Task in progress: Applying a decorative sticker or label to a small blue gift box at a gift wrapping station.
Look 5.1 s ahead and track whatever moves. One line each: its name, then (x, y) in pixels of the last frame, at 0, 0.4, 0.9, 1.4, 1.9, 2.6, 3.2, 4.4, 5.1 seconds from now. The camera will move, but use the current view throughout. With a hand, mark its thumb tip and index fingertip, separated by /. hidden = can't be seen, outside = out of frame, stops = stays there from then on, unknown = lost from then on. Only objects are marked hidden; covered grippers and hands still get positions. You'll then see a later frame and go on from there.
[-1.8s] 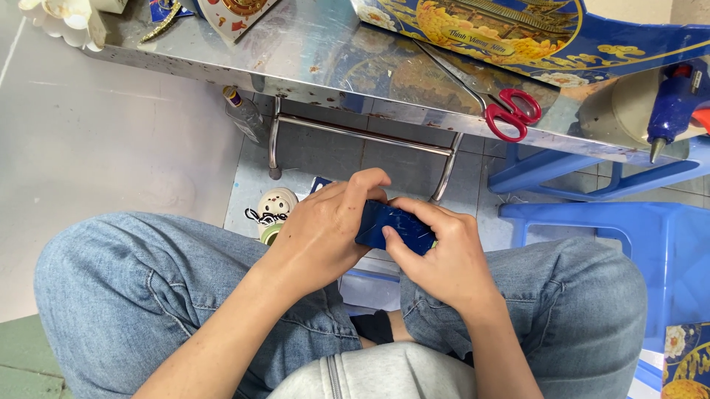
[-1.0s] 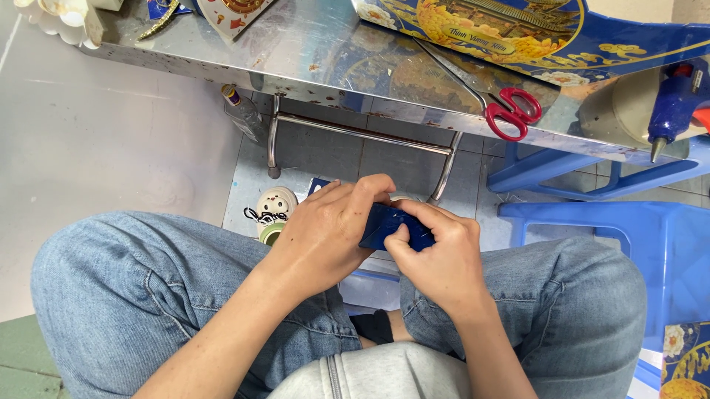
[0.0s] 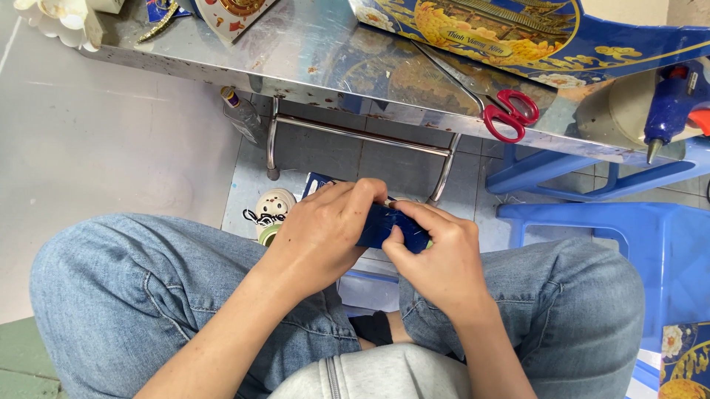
small blue gift box: (386, 228) (379, 229) (382, 220) (387, 220) (387, 221) (375, 231) (365, 235) (349, 244) (347, 240)
left hand: (353, 237)/(377, 192) (352, 239)/(371, 204) (353, 229)/(370, 190) (352, 226)/(375, 191) (367, 241)/(377, 188) (362, 251)/(377, 204) (353, 258)/(351, 200) (327, 267)/(339, 217) (324, 262)/(335, 212)
right hand: (398, 228)/(391, 206) (407, 224)/(386, 208) (410, 209)/(401, 200) (408, 204)/(407, 204) (395, 209)/(390, 204) (384, 214)/(389, 232) (351, 272)/(366, 217) (332, 279)/(350, 233) (333, 272)/(358, 245)

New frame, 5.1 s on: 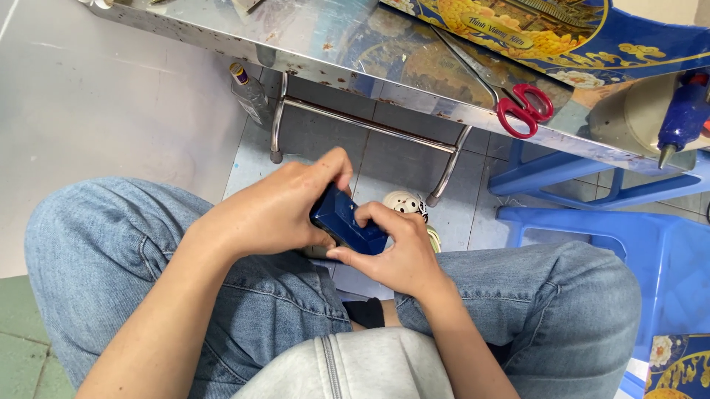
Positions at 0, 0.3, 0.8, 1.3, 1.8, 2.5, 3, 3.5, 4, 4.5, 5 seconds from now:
small blue gift box: (347, 224) (351, 218) (363, 214) (366, 222) (364, 221) (364, 234) (387, 228) (392, 235) (391, 230) (382, 219) (373, 215)
left hand: (323, 243)/(338, 193) (327, 243)/(336, 188) (334, 228)/(350, 188) (335, 233)/(353, 197) (335, 233)/(352, 199) (354, 250)/(356, 212) (380, 255)/(358, 183) (377, 266)/(347, 180) (383, 256)/(353, 182) (370, 236)/(362, 184) (361, 238)/(359, 185)
right hand: (331, 255)/(358, 230) (334, 251)/(365, 207) (378, 201)/(374, 196) (379, 204)/(375, 205) (380, 205)/(375, 207) (405, 197)/(402, 194) (460, 179)/(458, 173) (464, 188)/(467, 187) (450, 198)/(434, 182) (400, 216)/(395, 190) (394, 226)/(381, 195)

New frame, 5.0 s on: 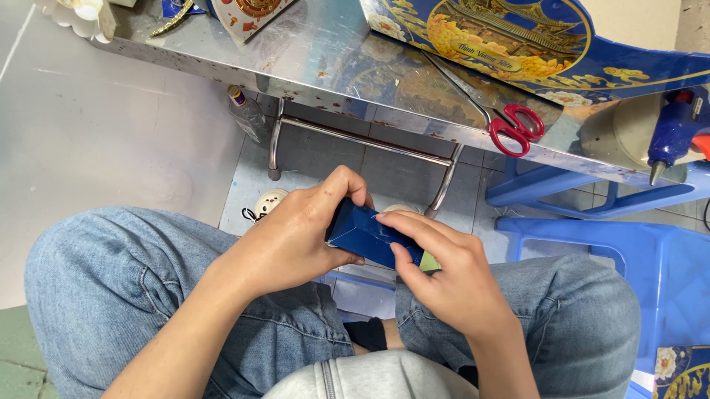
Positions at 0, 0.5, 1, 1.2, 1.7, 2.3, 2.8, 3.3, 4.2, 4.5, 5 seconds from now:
small blue gift box: (373, 236) (373, 221) (379, 209) (379, 209) (378, 213) (380, 214) (417, 234) (419, 242) (416, 236) (408, 249) (405, 256)
left hand: (361, 259)/(359, 207) (361, 248)/(351, 193) (375, 238)/(369, 213) (375, 237)/(367, 216) (374, 238)/(364, 222) (370, 236)/(365, 223) (410, 259)/(417, 240) (398, 258)/(413, 256) (429, 270)/(418, 238) (418, 272)/(401, 250) (417, 276)/(399, 258)
right hand: (394, 246)/(380, 216) (388, 246)/(394, 221) (395, 233)/(397, 219) (395, 233)/(396, 221) (397, 235)/(394, 221) (394, 236)/(393, 222) (489, 230)/(440, 213) (494, 234)/(443, 222) (475, 226)/(438, 218) (448, 224)/(416, 226) (438, 222)/(408, 231)

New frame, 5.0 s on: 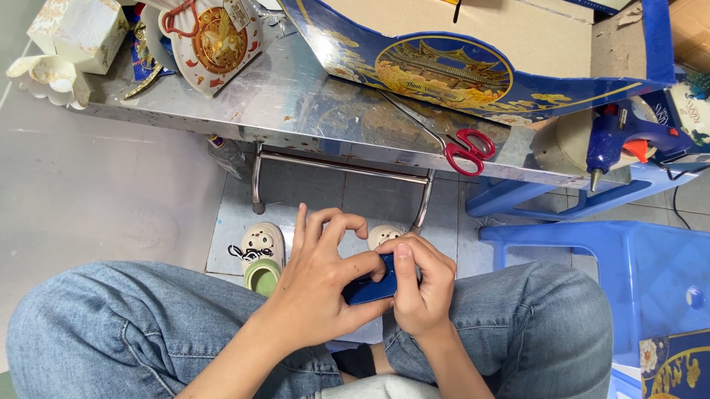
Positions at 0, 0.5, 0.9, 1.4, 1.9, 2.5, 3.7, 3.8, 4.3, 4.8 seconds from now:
small blue gift box: (377, 280) (372, 280) (380, 299) (379, 301) (381, 302) (376, 306) (376, 298) (375, 292) (381, 261) (384, 260)
left hand: (392, 298)/(372, 283) (389, 297)/(352, 274) (362, 288)/(376, 267) (369, 294)/(367, 281) (369, 289)/(373, 275) (370, 287)/(376, 279) (356, 265)/(344, 263) (340, 244)/(338, 238) (322, 220)/(316, 212) (367, 268)/(363, 244)
right hand: (403, 246)/(379, 256) (413, 240)/(386, 253) (397, 235)/(378, 254) (389, 235)/(379, 266) (392, 232)/(382, 261) (384, 237)/(383, 277) (395, 233)/(381, 255) (403, 230)/(387, 249) (429, 230)/(408, 234) (446, 234)/(404, 234)

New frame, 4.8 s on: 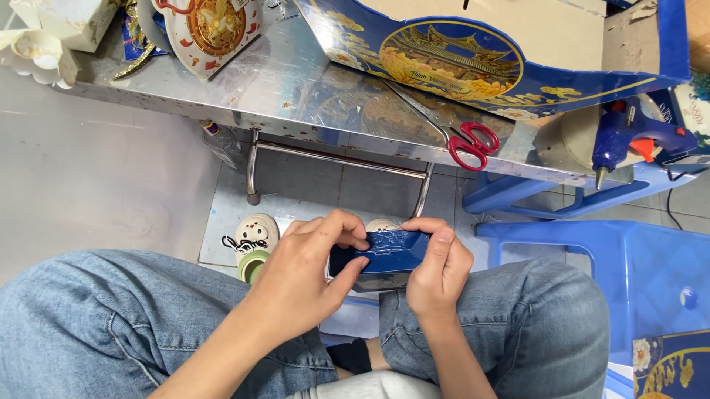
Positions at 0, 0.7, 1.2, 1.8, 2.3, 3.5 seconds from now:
left hand: (366, 263)/(362, 238) (365, 266)/(369, 249) (362, 265)/(360, 252) (357, 272)/(356, 255) (350, 261)/(348, 248) (352, 255)/(340, 243)
right hand: (448, 229)/(404, 229) (431, 234)/(401, 235) (423, 234)/(395, 236) (409, 237)/(386, 242) (403, 239)/(382, 239) (408, 244)/(392, 234)

